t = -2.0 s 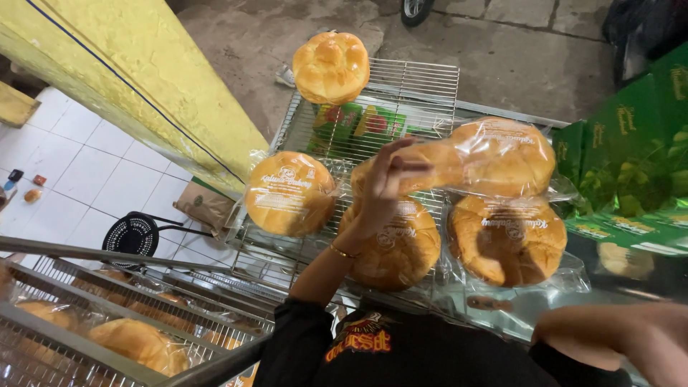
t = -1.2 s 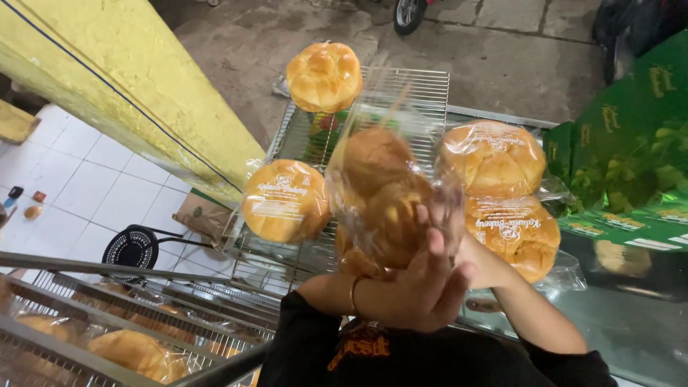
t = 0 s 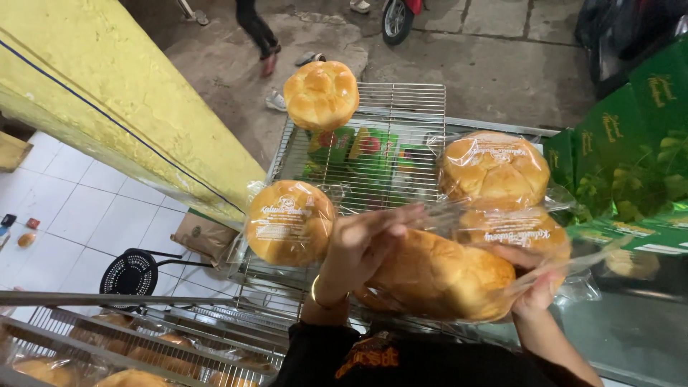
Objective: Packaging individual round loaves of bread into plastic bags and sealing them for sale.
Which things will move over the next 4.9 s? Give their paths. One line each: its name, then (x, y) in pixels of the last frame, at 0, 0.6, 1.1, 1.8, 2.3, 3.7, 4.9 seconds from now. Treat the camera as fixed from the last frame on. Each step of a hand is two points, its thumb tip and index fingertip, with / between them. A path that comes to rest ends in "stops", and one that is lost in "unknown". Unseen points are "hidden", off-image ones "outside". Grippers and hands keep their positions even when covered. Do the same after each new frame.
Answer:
round golden bread loaf: (435, 276) (408, 263) (408, 262) (399, 170) (393, 190) (377, 200) (370, 171)
clear printed plastic bag: (457, 263) (416, 258) (415, 259) (405, 165) (394, 187) (380, 198) (371, 169)
left hand: (400, 232)/(408, 201) (320, 225)/(345, 230) (332, 222)/(345, 218) (304, 146)/(313, 148) (329, 140)/(328, 154) (322, 191)/(308, 174) (345, 169)/(328, 151)
right hand: (550, 276)/(498, 248) (492, 269)/(481, 263) (525, 261)/(506, 250) (504, 134)/(491, 137) (471, 150)/(491, 137) (402, 203)/(361, 186) (533, 263)/(528, 248)

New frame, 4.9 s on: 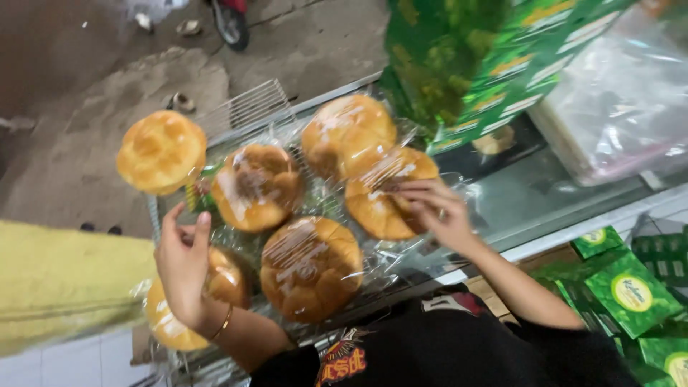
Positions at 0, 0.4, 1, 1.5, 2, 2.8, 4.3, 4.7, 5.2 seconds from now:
clear printed plastic bag: hidden hidden hidden hidden outside (544, 262) (484, 224) (474, 215) (401, 222)
left hand: (207, 215)/(183, 206) (254, 240)/(238, 208) (370, 274)/(357, 244) (448, 262)/(447, 254) (494, 258)/(494, 236) (535, 294)/(537, 269) (420, 245)/(429, 247) (422, 255)/(435, 234) (361, 268)/(353, 257)
right hand: (417, 204)/(407, 194) (643, 185)/(663, 177) (614, 170)/(612, 157) (643, 187)/(646, 187) outside (569, 250)/(562, 243) (539, 220)/(534, 214) (519, 230)/(512, 219) (449, 274)/(433, 243)

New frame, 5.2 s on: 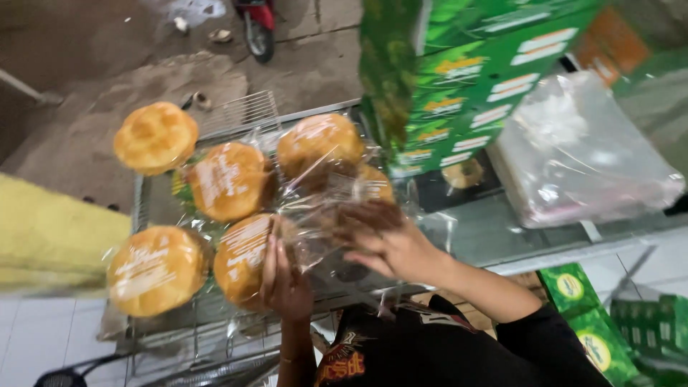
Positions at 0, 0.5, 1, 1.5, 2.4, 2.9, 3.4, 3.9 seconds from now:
round golden bread loaf: (156, 138) (156, 138) (156, 138) (156, 138) (179, 132) (161, 135) (155, 123) (347, 153)
clear printed plastic bag: (328, 215) (228, 217) (227, 229) (211, 209) (225, 255) (233, 257) (228, 252) (263, 263)
left hand: (293, 256)/(286, 244) (234, 292)/(219, 280) (249, 296)/(243, 276) (252, 300)/(246, 277) (230, 322)/(208, 293) (228, 318)/(207, 295) (223, 312)/(200, 284) (234, 270)/(206, 230)
right hand: (354, 264)/(342, 232) (270, 292)/(253, 251) (260, 258)/(242, 235) (241, 251)/(211, 215) (187, 114)/(213, 111) (159, 112)/(169, 114) (157, 113)/(168, 91) (405, 172)/(364, 140)

